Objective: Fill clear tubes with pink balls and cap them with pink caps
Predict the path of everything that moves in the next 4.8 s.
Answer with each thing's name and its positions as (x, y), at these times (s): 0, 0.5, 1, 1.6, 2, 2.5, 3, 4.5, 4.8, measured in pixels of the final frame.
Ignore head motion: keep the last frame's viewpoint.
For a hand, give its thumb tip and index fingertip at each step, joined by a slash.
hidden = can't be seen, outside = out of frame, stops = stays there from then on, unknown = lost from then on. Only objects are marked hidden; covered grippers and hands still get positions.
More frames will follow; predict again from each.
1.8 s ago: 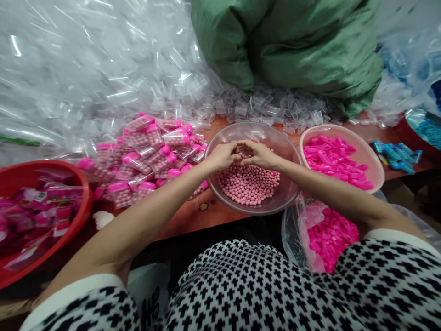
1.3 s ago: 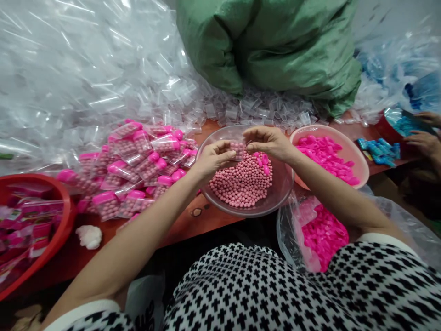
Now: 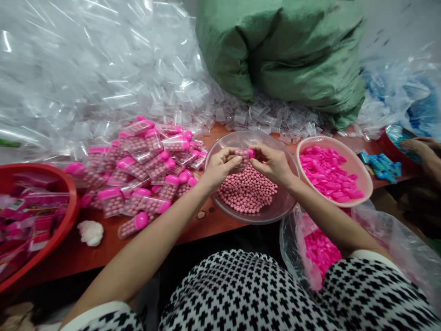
clear tube of pink balls: (240, 155) (241, 158) (241, 168) (244, 163) (240, 164) (242, 172) (237, 167) hidden hidden
pink cap: (251, 154) (250, 154) (249, 166) (252, 158) (247, 160) (250, 169) (244, 163) hidden hidden
left hand: (248, 159)/(241, 155) (244, 163)/(246, 156) (247, 169)/(252, 165) (245, 165)/(250, 161) (245, 165)/(250, 162) (246, 171)/(253, 171) (242, 169)/(246, 166) unknown
right hand: (250, 160)/(247, 151) (250, 159)/(244, 153) (251, 171)/(238, 163) (252, 162)/(245, 156) (249, 165)/(242, 159) (252, 174)/(244, 166) (247, 170)/(240, 158) (238, 160)/(237, 158) (233, 165)/(230, 161)

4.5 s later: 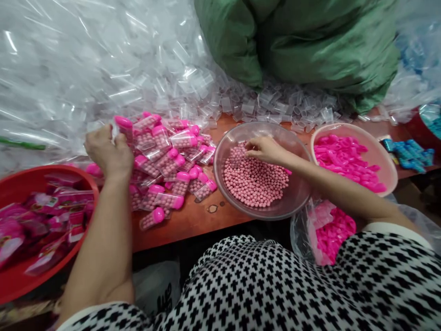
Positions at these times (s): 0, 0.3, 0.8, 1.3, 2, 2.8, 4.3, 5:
clear tube of pink balls: (238, 151) (236, 153) (253, 151) (255, 156) (253, 155) (247, 149) (252, 161) (211, 137)
pink cap: (288, 171) (288, 171) (288, 171) (288, 171) (276, 149) (259, 146) (259, 154) (211, 127)
right hand: (246, 154)/(246, 151) (241, 159)/(239, 154) (257, 161)/(258, 149) (269, 158)/(270, 151) (272, 154)/(274, 151) (258, 147)/(257, 139) (275, 139)/(257, 153) (248, 125)/(240, 141)

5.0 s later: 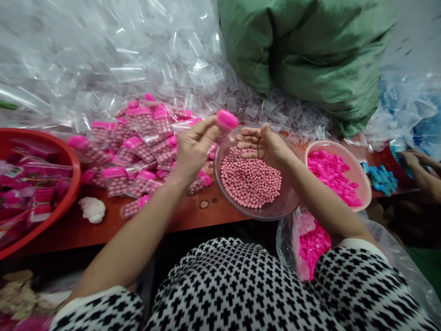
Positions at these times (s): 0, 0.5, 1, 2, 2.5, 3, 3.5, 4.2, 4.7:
pink cap: (227, 120) (132, 105) hidden hidden hidden hidden hidden hidden hidden
clear tube of pink balls: (235, 154) (237, 152) (257, 145) (259, 159) (259, 159) (261, 160) (255, 160) (256, 164) (249, 155)
pink cap: hidden hidden hidden hidden hidden (270, 152) (262, 154) (262, 160) (253, 146)
left hand: (221, 127)/(223, 121) (161, 120)/(150, 105) (253, 152)/(257, 140) (266, 159)/(258, 154) (265, 159)/(258, 155) (268, 166)/(265, 161) (260, 165)/(263, 166) (261, 167)/(261, 169) (257, 156)/(253, 153)
right hand: (258, 126)/(245, 140) (240, 158)/(243, 151) (253, 158)/(258, 147) (304, 159)/(300, 155) (330, 163)/(324, 164) (274, 165)/(266, 156) (264, 165)/(258, 159) (259, 165)/(248, 145) (246, 167)/(251, 137)

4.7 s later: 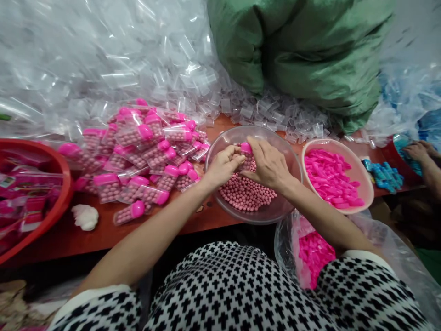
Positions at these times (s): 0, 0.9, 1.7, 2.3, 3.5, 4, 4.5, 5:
clear tube of pink balls: (242, 157) (174, 125) (133, 125) (124, 125) stops
pink cap: (246, 148) (171, 107) (133, 108) (134, 116) stops
clear tube of pink balls: hidden hidden (235, 149) (232, 151) (245, 153) (251, 154) (252, 158) (247, 157)
pale pink bowl of caps: (337, 177) (337, 177) (337, 177) (337, 177) (337, 177) (329, 172) (337, 176) (337, 176)
left hand: (249, 158)/(246, 155) (190, 124)/(182, 126) (138, 116)/(141, 116) (184, 132)/(178, 120) (250, 158)/(247, 156) (252, 161)/(248, 159) (255, 163)/(247, 158) (253, 157)/(249, 153)
right hand: (240, 170)/(244, 139) (231, 159)/(231, 140) (235, 152)/(239, 146) (228, 155)/(238, 150) (275, 124)/(272, 123) (314, 143)/(313, 146) (309, 161)/(310, 161) (253, 160)/(245, 146)

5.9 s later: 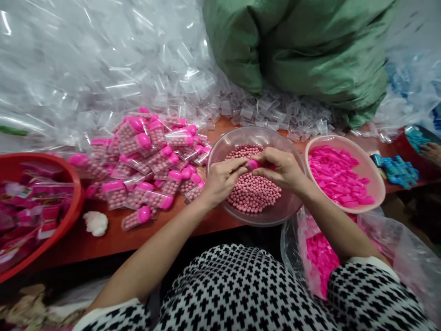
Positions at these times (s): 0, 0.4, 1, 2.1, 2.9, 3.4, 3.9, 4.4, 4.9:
clear tube of pink balls: (245, 166) (243, 174) (244, 166) (133, 136) (122, 125) stops
pink cap: (252, 164) (251, 172) (253, 161) (136, 122) (125, 113) stops
bunch of empty clear tubes: hidden hidden hidden (269, 113) (276, 102) (270, 155) (268, 144) (265, 146) (260, 144)
left hand: (249, 168)/(254, 162) (247, 175)/(256, 170) (246, 165)/(248, 157) (133, 133)/(135, 129) (173, 134)/(165, 113) (271, 136)/(271, 132) (271, 149)/(252, 149) (269, 145)/(252, 137) (266, 145)/(249, 131)
right hand: (251, 171)/(255, 168) (251, 179)/(255, 179) (264, 159)/(255, 153) (264, 120)/(269, 102) (276, 106)/(275, 88) (277, 158)/(264, 136) (279, 147)/(278, 125) (276, 151)/(273, 135) (268, 153)/(261, 142)

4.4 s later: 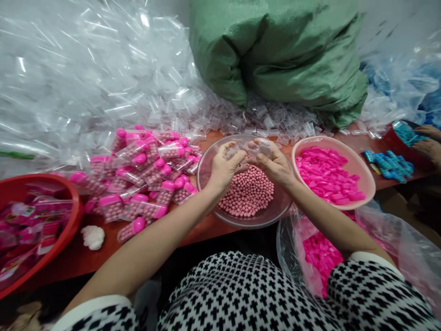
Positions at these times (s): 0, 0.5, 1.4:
left hand: (250, 150)/(236, 144) (249, 150)/(234, 139) (257, 172)/(247, 142)
right hand: (257, 155)/(255, 141) (250, 158)/(245, 148) (254, 163)/(248, 154)

